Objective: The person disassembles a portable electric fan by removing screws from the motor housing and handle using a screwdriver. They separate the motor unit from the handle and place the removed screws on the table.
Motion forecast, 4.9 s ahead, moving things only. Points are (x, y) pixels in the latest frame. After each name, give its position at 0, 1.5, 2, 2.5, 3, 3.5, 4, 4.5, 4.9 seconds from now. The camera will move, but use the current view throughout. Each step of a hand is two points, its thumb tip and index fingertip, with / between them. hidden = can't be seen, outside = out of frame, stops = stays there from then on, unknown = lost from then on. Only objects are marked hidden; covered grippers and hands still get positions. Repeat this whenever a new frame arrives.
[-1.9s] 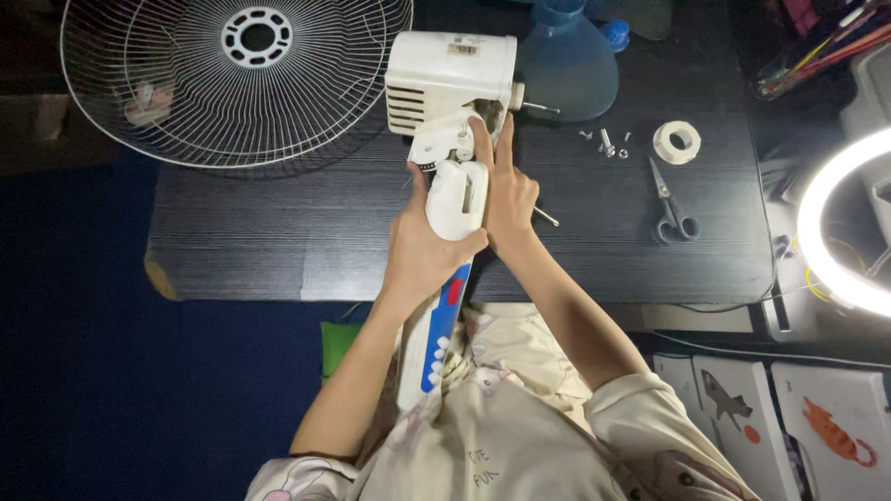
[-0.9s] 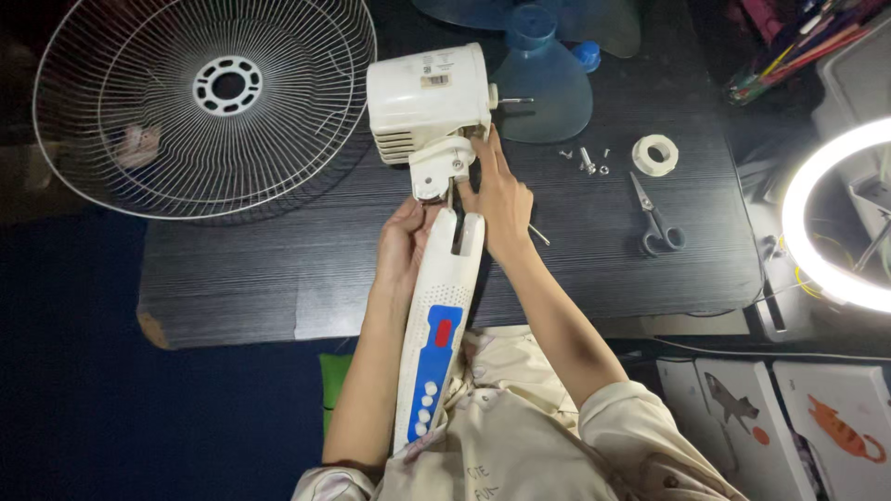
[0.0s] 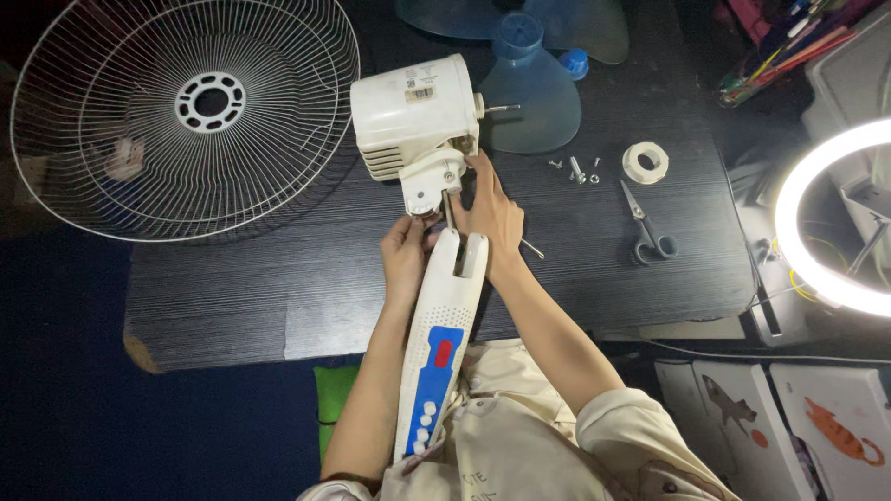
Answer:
white fan handle with blue control panel: (439, 342) (444, 343) (444, 343) (444, 343) (447, 361) (454, 358) (475, 319) (494, 324) (485, 346)
white fan motor housing: (415, 117) (421, 120) (419, 123) (428, 138) (428, 138) (428, 138) (422, 134) (419, 134) (418, 143)
black-handled screwdriver: (530, 246) hidden (517, 280) (536, 287) (558, 295) (584, 304) (514, 327) (535, 329) (528, 341)
small metal torsion spring: hidden (439, 223) (487, 227) (536, 231) (607, 204) (611, 215) stops
left hand: (419, 222)/(432, 213) (432, 223)/(421, 210) (436, 228)/(433, 225) (429, 267)/(429, 256) (427, 383)/(405, 381) (450, 411)/(432, 382) (482, 387)/(437, 332) (499, 401)/(462, 341) (499, 414)/(472, 352)
right hand: (452, 190)/(477, 151) (465, 197)/(461, 184) (450, 216)/(444, 218) (544, 229)/(537, 228) (609, 201)/(621, 207) (550, 282)/(550, 275) (481, 327)/(516, 262) (510, 303)/(505, 269) (494, 316)/(488, 282)

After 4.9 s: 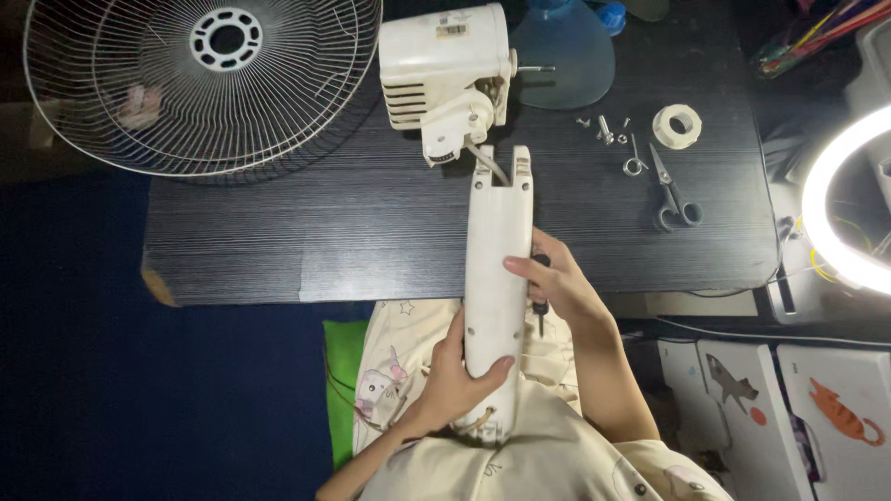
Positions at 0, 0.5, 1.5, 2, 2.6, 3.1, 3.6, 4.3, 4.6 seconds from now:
white fan handle with blue control panel: (496, 295) (489, 279) (510, 288) (510, 287) (510, 296) stops
black-handled screwdriver: (540, 292) (596, 244) (568, 216) (587, 201) (590, 203) (591, 215) (592, 205) stops
left hand: (505, 360)/(482, 300) (505, 350)/(473, 284) (516, 365)/(480, 298) (490, 285)/(448, 244) (528, 209)/(544, 200) (532, 209)/(558, 193) stops
right hand: (508, 265)/(503, 232) (676, 209)/(648, 238) (546, 194)/(550, 215) (628, 203)/(588, 187) (605, 211)/(592, 218) (587, 205)/(585, 191) (613, 203)/(620, 196) (580, 208)/(605, 195) (590, 226)/(613, 196)

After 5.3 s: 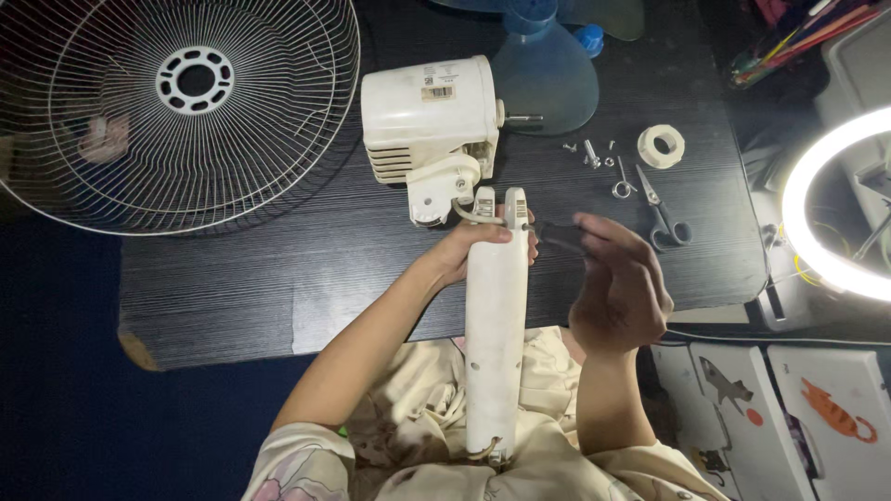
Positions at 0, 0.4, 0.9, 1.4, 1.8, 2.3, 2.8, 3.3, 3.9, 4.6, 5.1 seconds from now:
white fan handle with blue control panel: (496, 324) (496, 324) (496, 324) (494, 325) (494, 325) (497, 325) (493, 323) (475, 317) stops
black-handled screwdriver: (565, 238) (564, 238) (565, 239) (569, 241) (568, 244) (580, 248) (582, 271) (548, 256) (530, 255) (515, 246) (519, 239)
left hand: (509, 236)/(531, 220) (509, 235)/(532, 219) (509, 238)/(532, 221) (507, 238)/(531, 221) (507, 238)/(531, 220) (508, 241)/(534, 223) (478, 232)/(534, 193) (466, 204)/(503, 200) (463, 203)/(510, 202) (463, 201)/(511, 203) (466, 195)/(498, 204)
right hand: (590, 240)/(589, 241) (596, 250)/(590, 234) (591, 245)/(581, 243) (567, 261)/(597, 240) (564, 253)/(591, 247) (612, 258)/(606, 261) (639, 285)/(658, 290) (574, 267)/(592, 274) (532, 259)/(565, 266) (541, 253)/(532, 245) (542, 246)/(541, 228)

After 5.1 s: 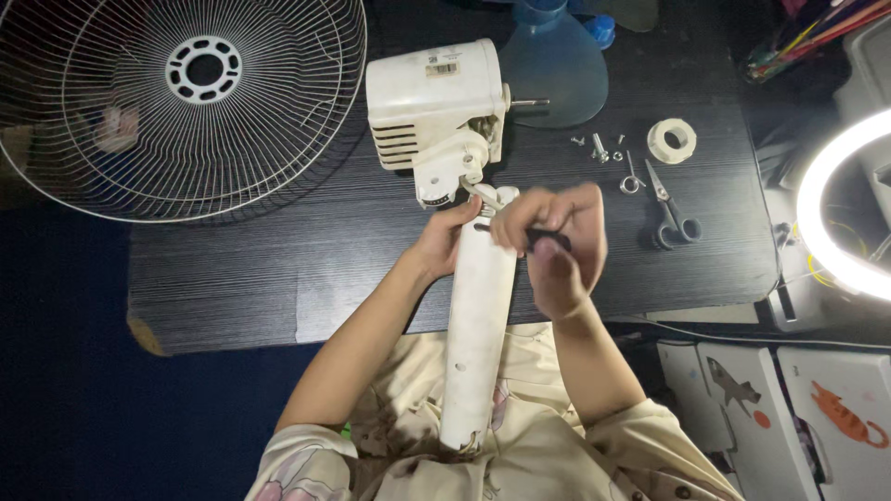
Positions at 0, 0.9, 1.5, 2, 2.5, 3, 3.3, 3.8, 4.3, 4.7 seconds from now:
black-handled screwdriver: (529, 238) (542, 229) (538, 234) (533, 243) (536, 233) (542, 238) (532, 244) (532, 234) (544, 229) (588, 361)
left hand: (475, 193)/(507, 202) (486, 193)/(520, 204) (483, 193)/(519, 207) (486, 194)/(520, 206) (489, 197)/(521, 208) (487, 196)/(520, 204) (485, 194)/(519, 202) (484, 194)/(518, 203) (480, 203)/(521, 206) (481, 191)/(530, 219)
right hand: (552, 245)/(552, 227) (566, 246)/(561, 225) (554, 256)/(528, 197) (545, 267)/(541, 211) (554, 267)/(540, 237) (548, 268)/(545, 218) (558, 258)/(539, 235) (557, 260)/(529, 236) (558, 250)/(555, 207) (601, 383)/(607, 362)

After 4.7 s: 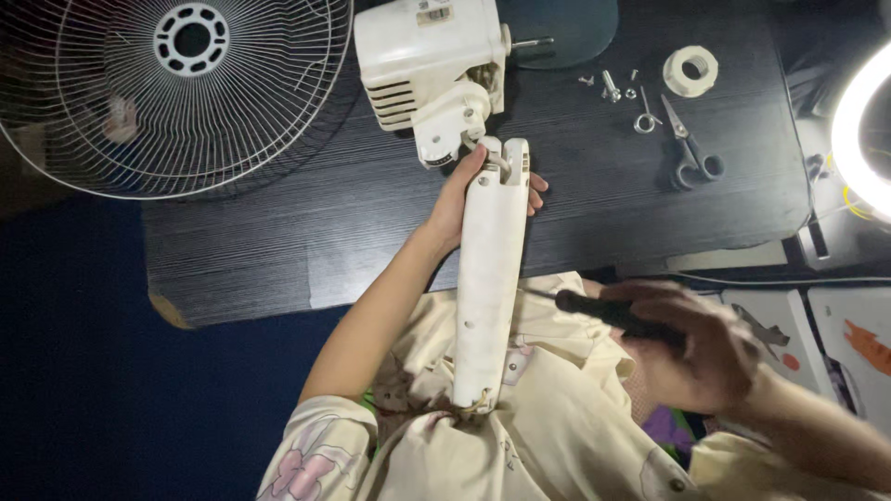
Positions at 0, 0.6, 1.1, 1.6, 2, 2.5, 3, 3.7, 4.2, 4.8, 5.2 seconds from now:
white fan handle with blue control panel: (490, 274) (492, 239) (491, 232) (492, 232) stops
white fan motor housing: (429, 58) (414, 81) (409, 79) (409, 71) stops
black-handled screwdriver: (603, 310) (587, 331) (577, 310) (567, 311) (545, 301) (556, 307) (558, 306) (564, 304) (556, 312) (565, 309) (569, 313)
left hand: (481, 142)/(536, 169) (501, 168)/(513, 164) (495, 154)/(497, 151) (500, 156)/(499, 147) (502, 157)/(498, 149) (503, 157)/(500, 149) (503, 158)/(500, 149) (505, 159)/(502, 150) (506, 158)/(504, 150) stops
right hand: (617, 331)/(623, 310) (614, 337)/(637, 335) (590, 328)/(615, 319) (564, 326)/(604, 313) (564, 342)/(562, 338) (550, 332)/(567, 302) (564, 334)/(557, 327) (576, 332)/(570, 316) (540, 363)/(546, 353) (583, 330)/(588, 325) (556, 353)/(577, 340)

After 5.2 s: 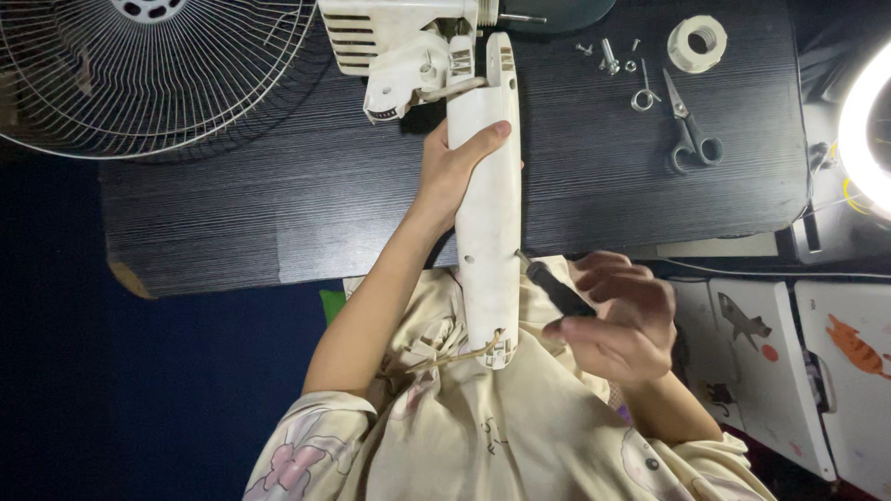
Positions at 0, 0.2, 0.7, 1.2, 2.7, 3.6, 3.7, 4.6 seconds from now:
black-handled screwdriver: (555, 288) (559, 279) (550, 285) (563, 274) (518, 280) stops
right hand: (540, 329)/(562, 316) (587, 299)/(588, 299) (533, 320)/(564, 307) (589, 287)/(594, 293) (503, 321)/(531, 294) (526, 329)/(530, 316) (532, 326)/(528, 314) (549, 311)/(539, 311)

